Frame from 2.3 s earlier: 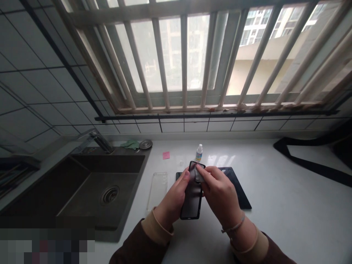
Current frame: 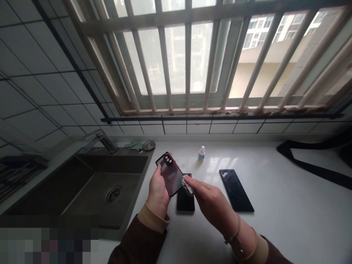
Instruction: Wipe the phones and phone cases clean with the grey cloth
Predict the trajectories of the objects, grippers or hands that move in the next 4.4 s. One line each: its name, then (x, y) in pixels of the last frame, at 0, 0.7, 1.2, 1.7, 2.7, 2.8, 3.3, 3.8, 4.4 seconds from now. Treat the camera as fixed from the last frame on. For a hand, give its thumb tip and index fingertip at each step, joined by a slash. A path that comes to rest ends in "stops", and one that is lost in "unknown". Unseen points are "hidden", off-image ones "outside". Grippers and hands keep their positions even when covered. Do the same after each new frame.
black translucent phone case: (170, 174) (190, 208) (183, 196) (185, 187) (188, 187) (182, 179) (174, 175) (171, 177) (163, 174)
grey cloth: (187, 186) (204, 169) (209, 173) (210, 171) (188, 184) (187, 189) (196, 177) (198, 176) hidden
left hand: (162, 164)/(170, 159) (193, 181)/(206, 197) (187, 174)/(199, 183) (176, 163)/(192, 170) (187, 170)/(191, 171) (178, 167)/(183, 166) (168, 163)/(174, 159) (167, 170)/(167, 164) (155, 163)/(159, 160)
right hand: (195, 190)/(183, 179) (208, 169)/(198, 167) (211, 169)/(201, 167) (213, 166)/(206, 165) (198, 190)/(186, 179) (197, 194)/(184, 184) (198, 179)/(191, 173) (195, 176)/(188, 175) unknown

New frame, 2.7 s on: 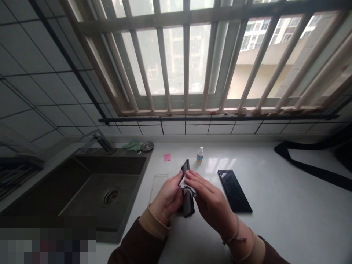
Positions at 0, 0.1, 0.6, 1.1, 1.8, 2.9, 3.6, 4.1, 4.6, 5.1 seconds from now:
black translucent phone case: (186, 188) (180, 180) (172, 176) (169, 179) (161, 175) (171, 184) (189, 206) (176, 189) (171, 183) (175, 182)
grey cloth: (186, 186) (186, 190) (195, 178) (197, 177) hidden (179, 208) (189, 180) (176, 220) (196, 188) (212, 168)
left hand: (185, 171)/(190, 172) (176, 168)/(182, 167) (166, 164)/(172, 159) (165, 171)/(166, 165) (154, 164)/(157, 161) (159, 161)/(175, 162) (185, 170)/(198, 175) (167, 165)/(186, 169) (161, 159)/(175, 166) (170, 161)/(178, 167)
right hand: (197, 191)/(185, 181) (196, 195)/(182, 185) (197, 179)/(189, 174) (194, 177)/(187, 176) unknown

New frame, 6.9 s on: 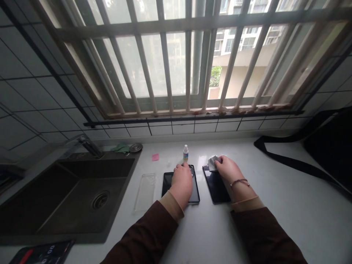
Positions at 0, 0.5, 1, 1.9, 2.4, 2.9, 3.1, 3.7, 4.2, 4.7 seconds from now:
black translucent phone case: (191, 184) (177, 169) stops
grey cloth: (213, 163) (213, 163) (213, 160) (211, 150) (187, 162) (185, 163) (185, 164) (201, 161) (186, 163) (176, 178)
grey-backed phone with barcode sticker: (217, 185) (217, 185) (218, 183) (193, 184) (190, 181) (189, 183) (190, 183) (187, 181) (189, 184) (180, 179)
left hand: (189, 167)/(190, 169) (220, 208)/(215, 198) (215, 197)/(217, 197) (192, 184)/(199, 178) (183, 171)/(196, 171) (182, 172)/(193, 171) (183, 173)/(194, 173) (178, 170)/(194, 173) (180, 172)/(195, 173) (173, 169)/(187, 169)
right hand: (216, 162)/(216, 163) (215, 161)/(215, 161) (216, 158)/(215, 156) (213, 152)/(213, 150) (194, 167)/(186, 162) (191, 169)/(182, 162) (190, 170)/(182, 164) (205, 158)/(201, 158) (192, 169)/(184, 161) (184, 184)/(171, 178)

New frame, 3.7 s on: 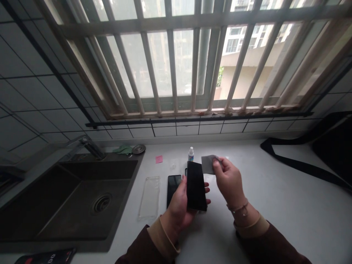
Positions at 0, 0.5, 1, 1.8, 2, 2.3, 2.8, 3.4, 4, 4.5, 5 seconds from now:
grey cloth: (210, 164) (193, 166) (183, 183) (205, 176) (215, 156) (194, 169) (192, 177) (183, 180) (173, 201) (175, 200) (202, 163)
grey-backed phone with barcode sticker: (196, 186) (198, 189) (188, 184) (189, 188) (195, 195) (191, 194) (191, 197) (188, 189) (178, 181) (179, 179) (192, 194)
left hand: (185, 174)/(202, 177) (187, 176)/(202, 177) (179, 172)/(194, 173) (182, 171)/(200, 176) (185, 173)/(207, 183) (185, 171)/(203, 174) (185, 171)/(203, 176) (181, 171)/(195, 170) (169, 168)/(184, 165) (171, 167)/(186, 165) (186, 173)/(202, 178)
right hand: (214, 161)/(209, 162) (200, 173)/(191, 165) (192, 189)/(178, 183) (210, 170)/(201, 172) (218, 160)/(212, 152) (202, 179)/(190, 169) (196, 182)/(189, 165) (189, 197)/(179, 177) (180, 212)/(169, 201) (186, 206)/(176, 199) (206, 168)/(200, 164)

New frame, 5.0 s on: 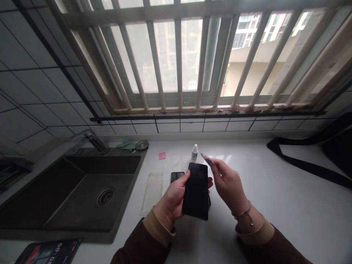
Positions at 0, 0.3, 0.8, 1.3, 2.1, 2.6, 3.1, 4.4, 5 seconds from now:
grey cloth: (208, 161) (188, 179) (208, 174) (203, 167) (197, 176) (205, 167) (210, 166) (198, 176) (186, 189)
grey-backed phone with barcode sticker: (196, 191) (182, 177) (180, 174) (190, 183) (171, 170) (194, 204) (188, 194) (194, 202) (191, 197)
left hand: (190, 170)/(207, 176) (174, 165)/(189, 163) (171, 161)/(184, 158) (185, 167)/(198, 169) (165, 158)/(177, 158) (194, 179)/(213, 202) (188, 170)/(205, 185) (194, 172)/(209, 201) (185, 168)/(204, 176)
right hand: (211, 166)/(206, 161) (199, 186)/(188, 183) (212, 166)/(206, 169) (207, 169)/(201, 166) (204, 170)/(197, 172) (213, 165)/(205, 166) (217, 164)/(209, 164) (205, 179)/(197, 174) (195, 192)/(187, 193)

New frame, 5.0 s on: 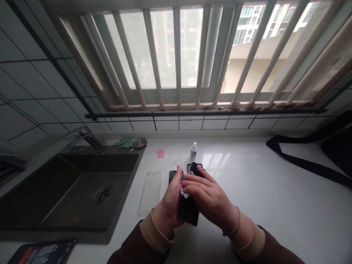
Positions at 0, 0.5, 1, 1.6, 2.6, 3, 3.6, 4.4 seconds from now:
grey cloth: (184, 189) (211, 172) (190, 194) (189, 201) (188, 191) (194, 198) (190, 187) (213, 156)
grey-backed phone with barcode sticker: (190, 197) (194, 191) (192, 189) (184, 177) (168, 173) (172, 175) (178, 171) (193, 184)
left hand: (183, 167)/(203, 176) (189, 169)/(203, 176) (187, 167)/(198, 176) (180, 164)/(190, 176) (156, 163)/(167, 165) (167, 159)/(174, 165) (167, 161)/(184, 157) (185, 167)/(203, 171)
right hand: (193, 192)/(185, 193) (216, 169)/(208, 167) (197, 195)/(186, 191) (199, 204)/(189, 202) (199, 193)/(188, 191) (203, 194)/(194, 196) (196, 180)/(187, 175) (215, 163)/(212, 157)

